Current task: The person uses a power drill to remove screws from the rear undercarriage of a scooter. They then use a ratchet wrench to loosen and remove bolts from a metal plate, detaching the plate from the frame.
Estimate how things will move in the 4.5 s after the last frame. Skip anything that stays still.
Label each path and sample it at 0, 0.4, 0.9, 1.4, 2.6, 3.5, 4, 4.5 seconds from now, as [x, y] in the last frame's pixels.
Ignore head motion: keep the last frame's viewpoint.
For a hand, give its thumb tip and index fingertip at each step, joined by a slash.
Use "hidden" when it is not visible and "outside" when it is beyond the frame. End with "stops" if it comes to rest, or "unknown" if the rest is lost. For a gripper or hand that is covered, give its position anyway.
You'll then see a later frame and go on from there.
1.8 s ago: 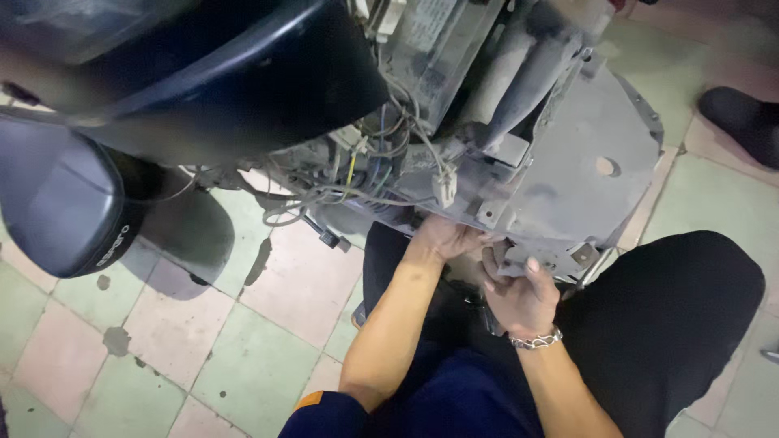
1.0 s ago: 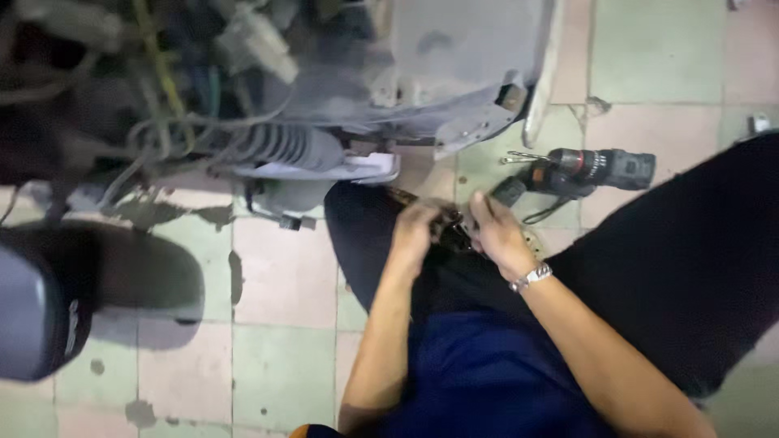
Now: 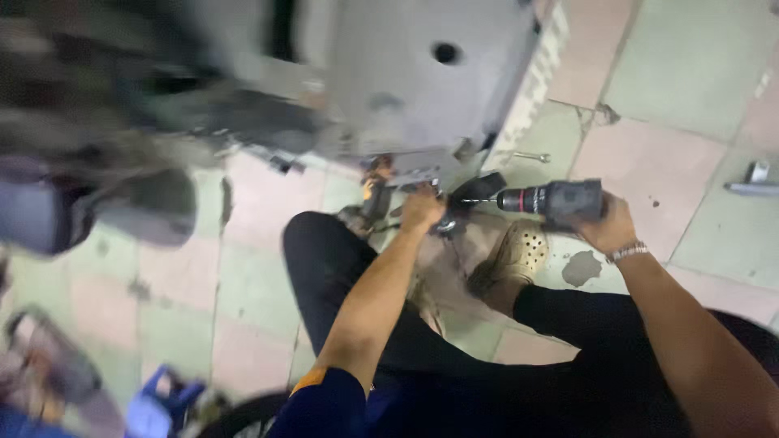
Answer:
cordless drill with red ring: [562, 201] [466, 231] [115, 360] [179, 240] [70, 247] [60, 258] [53, 263] [89, 258]
ratchet wrench: [420, 191] [407, 150] stops
left hand: [444, 201]/[433, 203] [405, 245]/[412, 249] [142, 264]/[200, 228] [193, 201]/[228, 170] outside/[73, 234] outside/[43, 241] outside/[66, 238] outside/[60, 246]
right hand: [562, 217]/[576, 202] [475, 276]/[507, 258] [249, 371]/[252, 317] [255, 268]/[272, 236] [230, 247]/[260, 196] [210, 237]/[243, 192] [185, 245]/[206, 192] [223, 216]/[248, 172]

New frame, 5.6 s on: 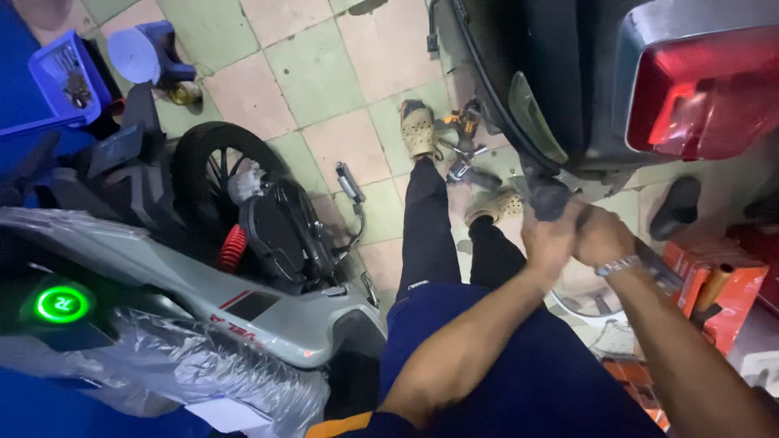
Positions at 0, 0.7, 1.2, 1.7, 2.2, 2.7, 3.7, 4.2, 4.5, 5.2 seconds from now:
cordless drill with red ring: [548, 197] [661, 339] [577, 319] [535, 304] [570, 329] stops
left hand: [579, 200]/[559, 198] [567, 280]/[569, 290] [489, 264]/[481, 254] [480, 213]/[485, 208] [476, 223]/[476, 217] [548, 232]/[552, 228] [555, 223]/[569, 216] [557, 193]/[564, 195] [549, 208]/[559, 199] [581, 248]/[582, 237]
right hand: [561, 232]/[574, 224] [639, 340]/[596, 323] [540, 299]/[538, 292] [510, 288]/[506, 283] [533, 287]/[531, 278] [574, 280]/[568, 261] [572, 281]/[571, 268] [566, 275]/[564, 261] [569, 276]/[567, 265] [578, 279]/[577, 264]

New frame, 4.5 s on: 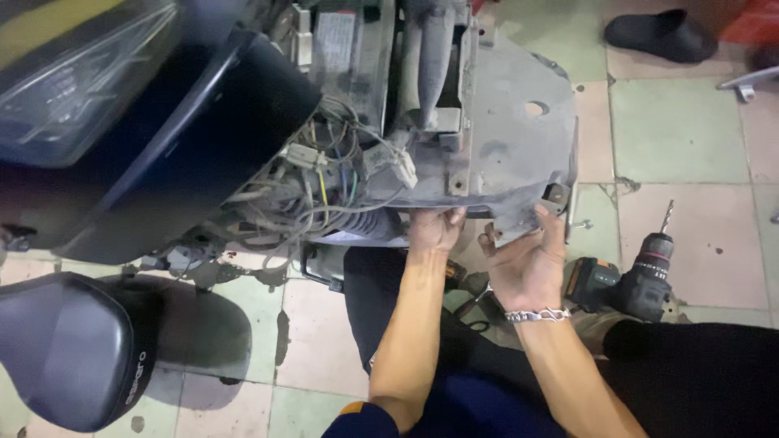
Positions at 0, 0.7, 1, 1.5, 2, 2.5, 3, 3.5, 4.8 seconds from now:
left hand: [449, 197]/[443, 181] [459, 188]/[446, 180] [467, 183]/[455, 185] [471, 188]/[472, 185] [469, 199]/[459, 197] [474, 209]/[465, 191] [450, 184]/[464, 209] [457, 234]/[459, 229] [455, 167]/[465, 163]
right hand: [542, 210]/[525, 206] [551, 199]/[531, 188] [558, 196]/[543, 194] [561, 196]/[539, 185] [569, 190]/[545, 182] [565, 191]/[540, 179] [566, 176]/[548, 167] [552, 185]/[540, 163] [552, 190]/[538, 173]

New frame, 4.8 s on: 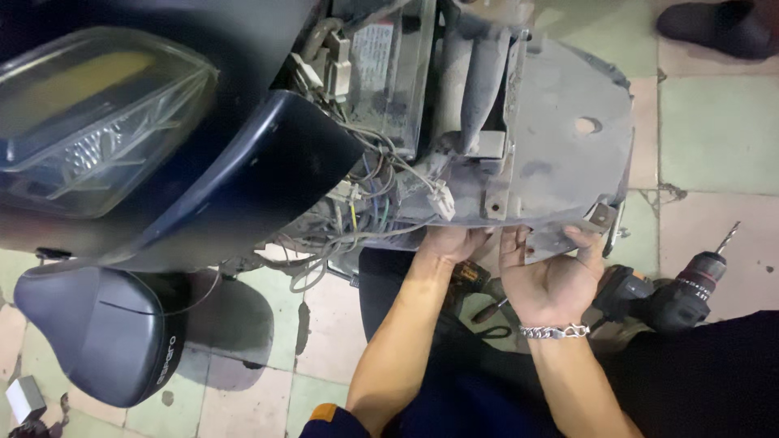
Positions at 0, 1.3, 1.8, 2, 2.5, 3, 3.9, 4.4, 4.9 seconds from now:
small metal socket: hidden hidden hidden hidden hidden hidden hidden [535, 279] [538, 299]
left hand: [470, 186]/[480, 182] [461, 187]/[464, 179] [468, 192]/[476, 176] [468, 200]/[475, 180] [486, 214]/[474, 189] [486, 206]/[478, 193] [485, 202]/[489, 191] [504, 234]/[500, 220] [490, 218]/[502, 220]
right hand: [572, 225]/[558, 203] [579, 220]/[574, 207] [571, 224]/[561, 200] [575, 223]/[566, 199] [580, 222]/[573, 208] [582, 226]/[570, 203] [590, 221]/[555, 205] [552, 293]/[555, 281] [529, 300]/[550, 300]

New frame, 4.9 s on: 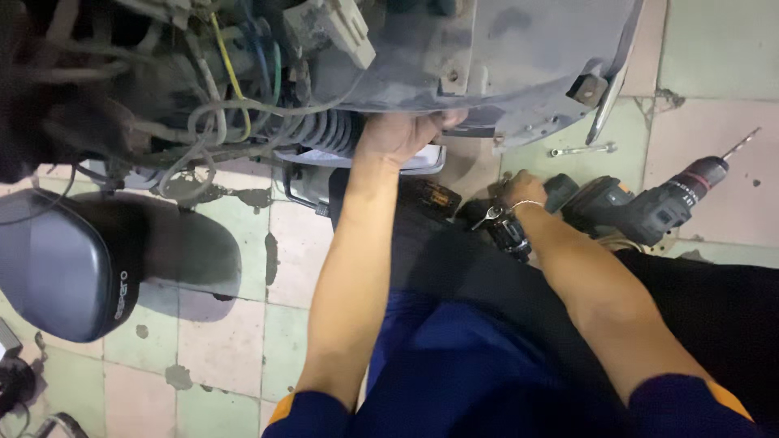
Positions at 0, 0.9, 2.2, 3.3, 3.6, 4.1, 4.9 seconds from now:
small metal socket: [504, 185] [408, 130] [440, 93] hidden hidden hidden hidden
left hand: [436, 82]/[452, 84] [399, 124]/[398, 109] [432, 93]/[428, 77] [451, 110]/[443, 95] [473, 120]/[462, 82] [435, 113]/[432, 88] [375, 98]/[397, 74]
right hand: [494, 187]/[517, 185] [427, 147]/[426, 126] [468, 84]/[448, 102] [469, 88]/[456, 124] [490, 84]/[451, 88] [492, 94]/[467, 79] [474, 85]/[450, 109]

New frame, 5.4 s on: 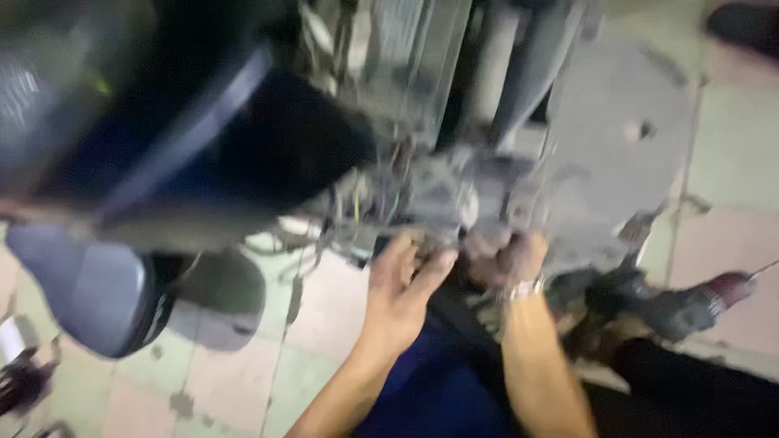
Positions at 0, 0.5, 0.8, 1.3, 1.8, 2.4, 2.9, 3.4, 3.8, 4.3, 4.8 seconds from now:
ratchet wrench: hidden hidden [520, 315] [510, 309] [505, 304] [504, 296] [507, 294] [526, 277] [514, 292] [521, 277] [520, 294]
left hand: [451, 258]/[447, 240] [523, 260]/[507, 230] [515, 235]/[508, 220] [517, 238]/[513, 227] [513, 223]/[506, 205] [516, 224]/[508, 198] [518, 227]/[510, 205] [515, 223]/[505, 204] [510, 225]/[502, 202] [509, 225]/[503, 193] [509, 226]/[503, 203]
right hand: [531, 205]/[510, 239] [533, 223]/[503, 223] [526, 261]/[516, 256] [484, 317]/[504, 326] [511, 325]/[503, 338] [508, 323]/[496, 334] [509, 310]/[502, 316] [523, 324]/[513, 327] [516, 316]/[503, 320] [519, 315]/[509, 326] [523, 318]/[511, 321]

